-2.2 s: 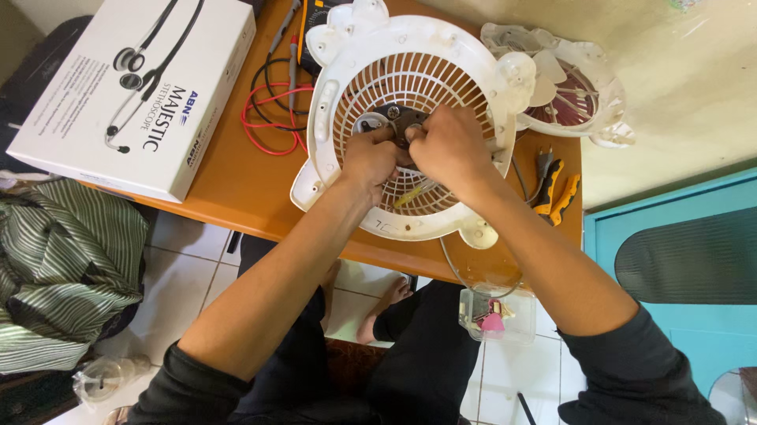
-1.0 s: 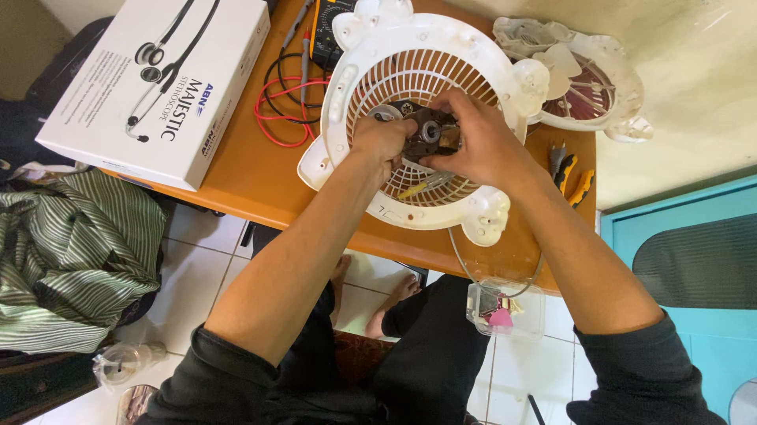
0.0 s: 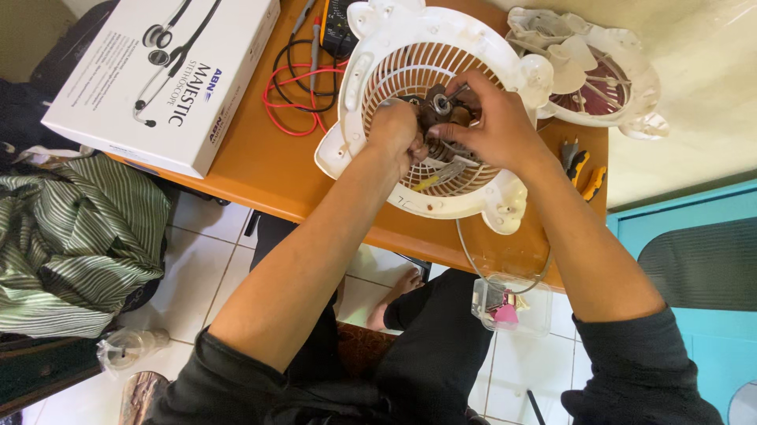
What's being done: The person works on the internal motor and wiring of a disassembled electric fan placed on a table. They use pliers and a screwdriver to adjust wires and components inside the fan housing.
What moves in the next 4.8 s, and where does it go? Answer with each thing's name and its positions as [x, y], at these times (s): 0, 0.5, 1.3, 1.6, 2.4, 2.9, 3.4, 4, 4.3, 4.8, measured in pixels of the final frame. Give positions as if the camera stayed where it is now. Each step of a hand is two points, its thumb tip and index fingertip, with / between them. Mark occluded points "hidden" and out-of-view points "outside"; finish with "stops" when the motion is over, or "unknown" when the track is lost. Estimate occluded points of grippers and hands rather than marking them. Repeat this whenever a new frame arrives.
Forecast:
metal fan motor: [445, 116] [447, 118] [441, 115] [442, 114] [445, 120] [435, 127] stops
left hand: [406, 108]/[417, 112] [442, 97]/[427, 113] [437, 137]/[423, 111] [432, 142]/[421, 105] [416, 114]/[422, 115] [434, 142]/[432, 123] stops
right hand: [433, 135]/[453, 93] [443, 123]/[453, 88] [443, 76]/[454, 82] [446, 75]/[457, 82] [441, 98]/[446, 103] [435, 120]/[440, 113] [454, 143]/[446, 127] [446, 138]/[448, 127] [454, 143]/[445, 132] [443, 129]/[453, 131]

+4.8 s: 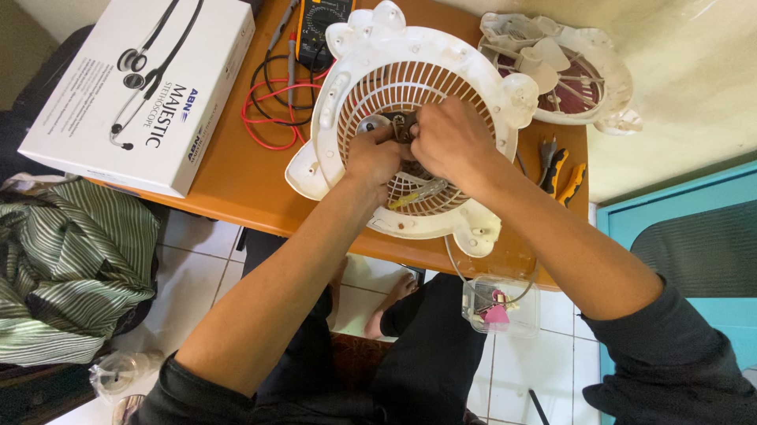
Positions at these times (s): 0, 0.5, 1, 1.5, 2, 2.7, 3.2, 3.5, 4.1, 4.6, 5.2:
white plastic fan housing: [414, 132] [414, 132] [414, 132] [414, 132] [414, 132] [414, 132] [420, 145] [415, 149] stops
metal fan motor: [408, 136] [410, 138] [408, 140] [422, 142] [418, 143] [422, 149] [440, 137] [431, 140] [424, 145] stops
left hand: [412, 152]/[410, 130] [413, 155]/[415, 136] [414, 154]/[414, 132] [415, 155]/[414, 141] [417, 153]/[415, 143] [417, 131]/[421, 118] [414, 128]/[419, 134] [412, 157]/[419, 125] [402, 170]/[409, 129] [411, 161]/[414, 139] [410, 159]/[416, 155]
right hand: [420, 135]/[430, 136] [427, 145]/[424, 139] [419, 126]/[430, 124] [453, 146]/[450, 139] [442, 137]/[441, 124] [419, 179]/[422, 123] [434, 156]/[431, 126] [434, 137]/[430, 121] [431, 133]/[428, 125] [428, 133]/[424, 123] [430, 139]/[433, 130]

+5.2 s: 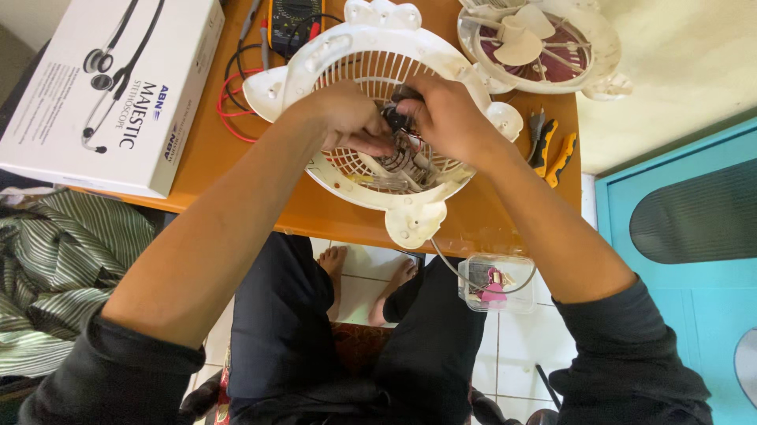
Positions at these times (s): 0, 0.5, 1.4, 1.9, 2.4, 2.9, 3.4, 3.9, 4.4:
white plastic fan housing: [387, 117] [384, 101] [405, 72] [426, 56] [411, 67] [403, 48] stops
black motor bearing bracket: [382, 92] [382, 92] [382, 92] [382, 92] [382, 92] [382, 92] [384, 85] [391, 82] [416, 57]
left hand: [386, 130]/[393, 127] [402, 75]/[403, 102] [390, 108]/[397, 110] [389, 106]/[397, 109] [382, 104]/[386, 100] [392, 106]/[397, 103] [389, 107]/[396, 108] [392, 110]/[398, 109] [396, 103]/[408, 100]
right hand: [403, 107]/[407, 97] [396, 138]/[400, 101] [417, 109]/[416, 72] [425, 94]/[419, 81] [504, 69]/[500, 57] [410, 67]/[380, 40] [389, 81]/[377, 75] [389, 85]/[390, 72] [400, 59]/[414, 39]

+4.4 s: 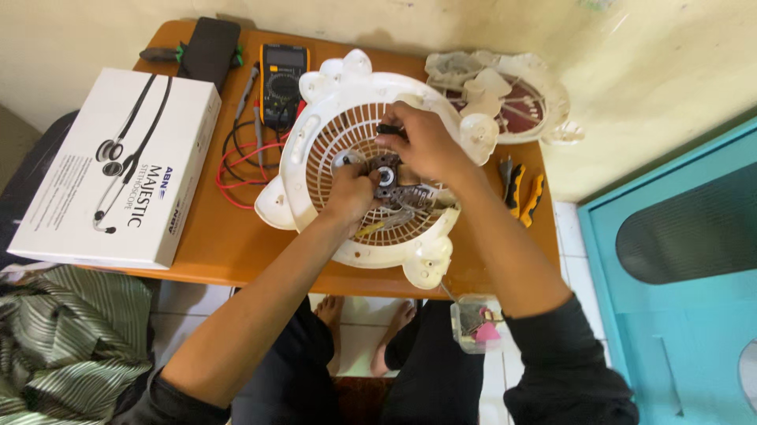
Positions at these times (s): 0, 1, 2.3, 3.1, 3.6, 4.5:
black motor bearing bracket: [390, 130] [394, 180] [392, 179] stops
right hand: [376, 140]/[387, 121] [406, 191]/[402, 165] [397, 192]/[396, 163] [395, 186]/[394, 155] [397, 189]/[401, 157] [394, 197]/[397, 159]

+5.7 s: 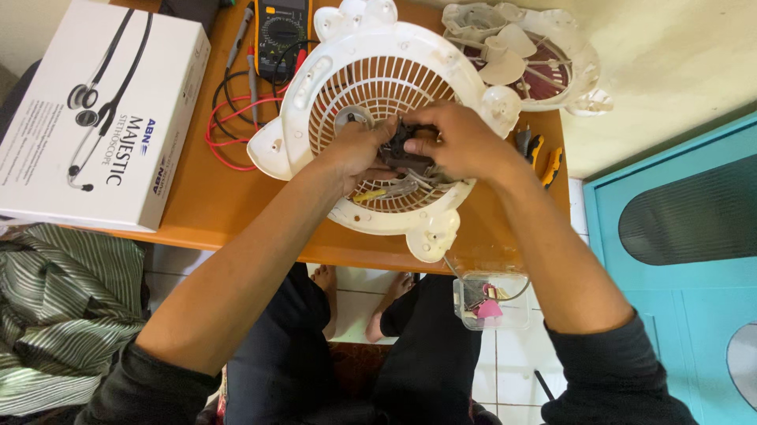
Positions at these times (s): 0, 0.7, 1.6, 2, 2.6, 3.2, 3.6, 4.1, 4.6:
white plastic fan housing: [382, 128] [382, 128] [382, 128] [380, 129] [378, 132] [367, 130] [367, 129] [374, 123] [384, 106]
metal fan motor: [406, 153] [405, 152] [403, 156] [408, 160] [395, 154] [378, 151] [376, 151] [377, 141] [400, 133]
black motor bearing bracket: [403, 137] [403, 132] [402, 136] [396, 141] [388, 131] [367, 150] [366, 151] [363, 140] [386, 119]
left hand: [394, 119]/[400, 137] [395, 120]/[392, 139] [393, 138]/[395, 146] [393, 147]/[384, 137] [392, 145]/[368, 111] [376, 138]/[368, 135] [372, 136]/[366, 139] [330, 112]/[331, 113] [365, 112]/[366, 98]
right hand: [405, 149]/[401, 121] [406, 153]/[404, 118] [420, 137]/[403, 122] [405, 132]/[401, 121] [410, 160]/[382, 113] [386, 175]/[368, 120] [380, 175]/[357, 125] [386, 174]/[354, 106] [390, 105]/[381, 88]

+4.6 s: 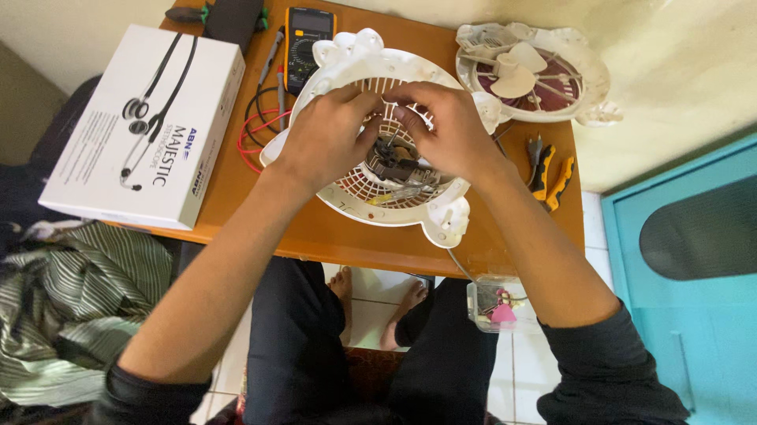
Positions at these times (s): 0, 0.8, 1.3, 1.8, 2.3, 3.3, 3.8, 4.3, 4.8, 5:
small metal screw: hidden hidden hidden hidden hidden [547, 315] [535, 319] [522, 309] [495, 274] [464, 246]
left hand: [375, 122]/[376, 108] [504, 309]/[513, 300] [498, 303]/[501, 297] [508, 299]/[503, 286] [491, 299]/[506, 288] [542, 334]/[545, 310] [531, 326]/[536, 309] [507, 308]/[515, 297] [475, 273]/[479, 261] [449, 249]/[451, 236]
right hand: [398, 114]/[390, 99] [540, 310]/[548, 304] [522, 322]/[523, 304] [537, 317]/[532, 301] [528, 319]/[532, 304] [542, 322]/[552, 320] [524, 320]/[536, 321] [522, 312]/[537, 313] [498, 270]/[511, 264] [465, 246]/[479, 238]

